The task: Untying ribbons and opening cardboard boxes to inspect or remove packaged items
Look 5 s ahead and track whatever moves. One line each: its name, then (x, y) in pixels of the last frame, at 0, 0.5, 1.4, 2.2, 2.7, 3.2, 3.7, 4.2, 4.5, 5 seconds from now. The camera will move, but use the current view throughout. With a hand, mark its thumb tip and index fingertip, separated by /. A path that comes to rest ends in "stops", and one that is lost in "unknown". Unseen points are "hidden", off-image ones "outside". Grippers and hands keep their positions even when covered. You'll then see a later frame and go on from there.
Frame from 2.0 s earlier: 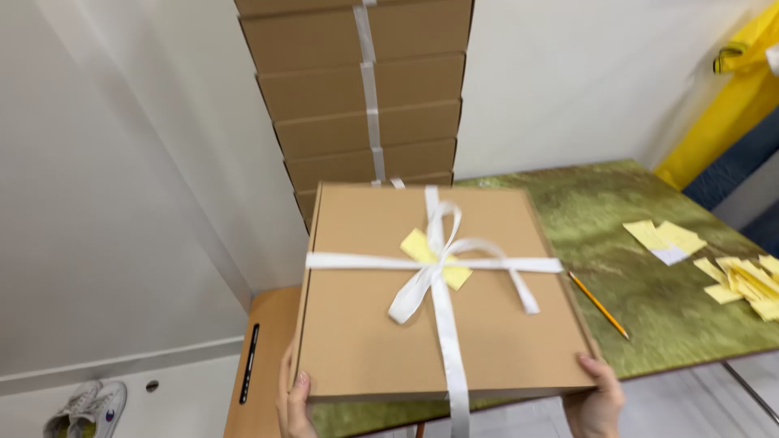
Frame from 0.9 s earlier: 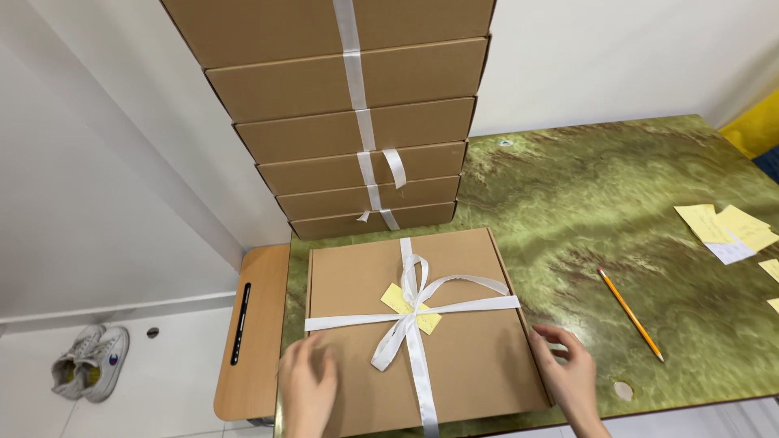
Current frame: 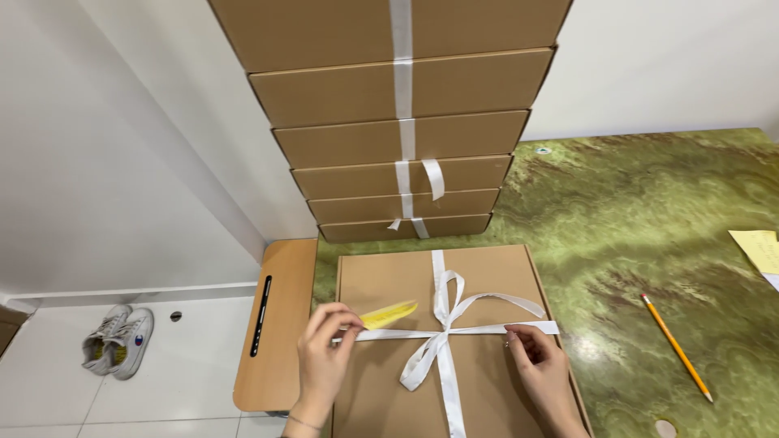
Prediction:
folded yellow paper note: (388, 315) (486, 340) (726, 281) outside stops
left hand: (355, 324)/(361, 327) (447, 343)/(446, 343) (662, 307)/(662, 302) (539, 310)/(543, 308) (419, 352)/(423, 347) (423, 328)/(432, 327) (435, 330)/(434, 330) (437, 327)/(433, 331) (434, 331)/(429, 329) (433, 323)/(429, 321)
right hand: (511, 337)/(505, 332) (523, 353)/(522, 333) (739, 308)/(735, 308) (598, 313)/(593, 305) (477, 306)/(470, 279) (621, 210)/(625, 212) (487, 322)/(486, 297) (491, 325)/(486, 304) (490, 325)/(486, 306) (448, 333)/(450, 331)

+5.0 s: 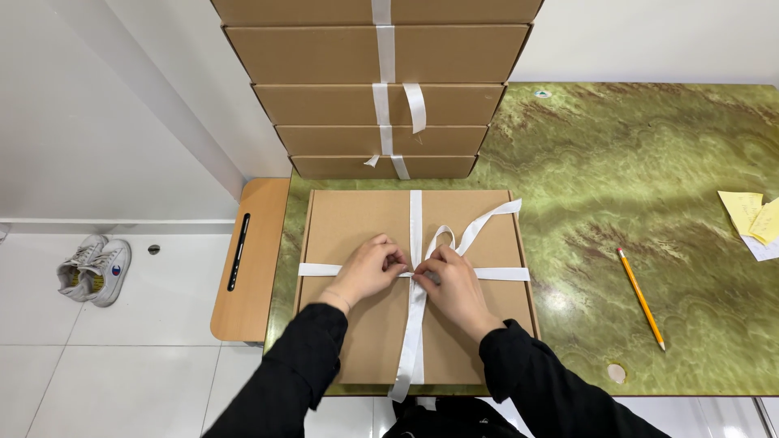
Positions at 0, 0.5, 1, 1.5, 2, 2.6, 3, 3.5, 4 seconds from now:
white ribbon: (415, 274) (413, 278) (429, 276) (449, 271) (460, 271) (459, 270) (454, 273) (455, 274) (427, 263)
left hand: (404, 268)/(400, 266) (407, 277)/(405, 277) (407, 274)/(402, 278) (436, 277)/(434, 272) (455, 279)/(447, 271) (449, 271)/(449, 268) (441, 271)/(439, 275) (439, 264)/(440, 272) (408, 256)/(407, 258)
right hand: (418, 279)/(420, 277) (419, 278)/(422, 280) (436, 278)/(440, 276) (456, 272)/(462, 272) (462, 267)/(469, 271) (459, 267)/(466, 271) (458, 271)/(461, 272) (460, 288)/(459, 267) (453, 280)/(463, 249)

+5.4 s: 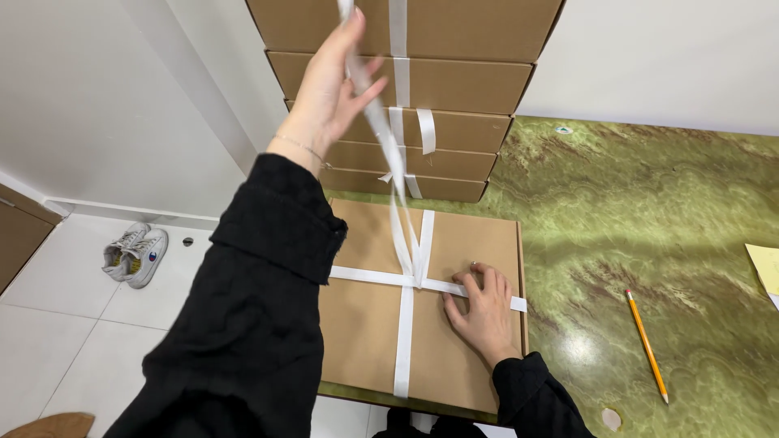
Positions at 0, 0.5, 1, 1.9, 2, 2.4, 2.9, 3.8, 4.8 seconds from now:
white ribbon: (408, 249) (402, 277) (403, 288) (442, 292) (454, 298) (438, 296) (414, 179) outside (378, 46)
left hand: (359, 16)/(357, 14) (419, 312)/(395, 289) (168, 309)/(174, 301) (404, 289)/(398, 276) (410, 298)/(401, 285) (403, 288)/(399, 294) (407, 161)/(406, 184) outside (162, 130)/(168, 135)
right hand: (447, 295)/(456, 282) (407, 270)/(418, 275) (618, 189)/(622, 187) (503, 288)/(509, 278) (520, 294)/(525, 284) (602, 283)/(619, 268) (406, 189)/(408, 204) outside outside

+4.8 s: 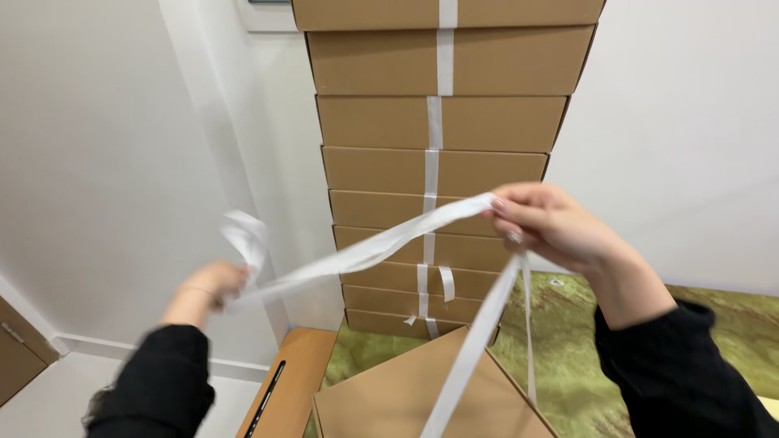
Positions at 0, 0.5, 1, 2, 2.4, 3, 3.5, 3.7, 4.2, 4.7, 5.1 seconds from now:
white ribbon: (420, 227) (408, 177) (463, 218) (588, 368) outside outside outside outside (722, 323) (725, 302) (730, 297)
left hand: (246, 274)/(245, 278) (350, 170)/(368, 181) (511, 233)/(513, 238) (528, 307)/(542, 290) outside (749, 355)/(749, 375) outside outside outside/(662, 428) (649, 431)/(658, 435) (653, 418)/(658, 419)
right hand: (495, 203)/(478, 213) (454, 190)/(455, 218) (547, 48)/(520, 71) (629, 435)/outside (729, 369)/(696, 403) outside outside/(771, 365) outside/(770, 343) (725, 313)/(724, 304) (731, 306)/(739, 293) (747, 342)/(738, 335)

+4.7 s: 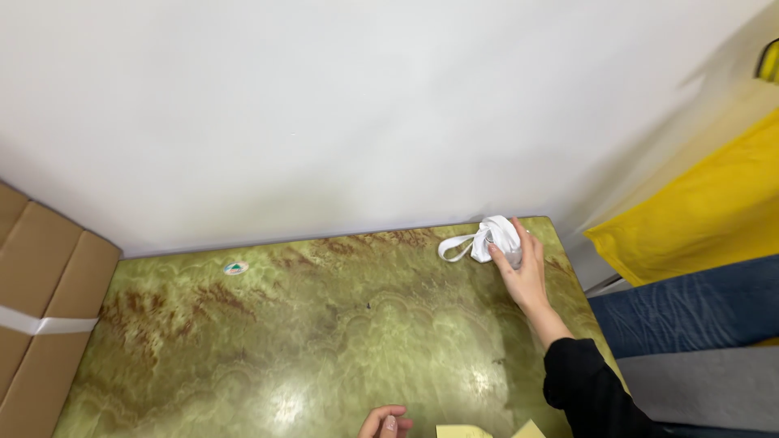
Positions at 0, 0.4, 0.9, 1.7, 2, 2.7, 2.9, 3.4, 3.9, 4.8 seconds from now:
left hand: (389, 419)/(404, 413) outside outside outside outside outside outside outside outside outside
right hand: (492, 247)/(512, 220) (462, 341)/(461, 324) outside outside outside outside outside outside outside outside

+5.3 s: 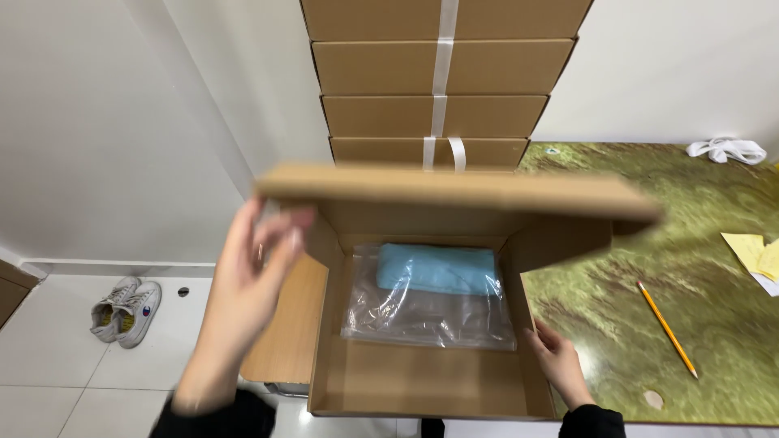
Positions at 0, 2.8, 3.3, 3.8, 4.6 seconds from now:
flat cardboard box: (428, 310) (393, 208) (393, 208) (393, 208) (429, 263)
clear plastic bag with blue cloth: (428, 296) (589, 159) (534, 173) (525, 184) (556, 180)
left hand: (296, 239)/(279, 194) (590, 256)/(596, 266) unknown
right hand: (527, 333)/(530, 319) (587, 163)/(576, 159) (541, 175)/(540, 185) (549, 199)/(556, 199) (529, 337)/(527, 326)

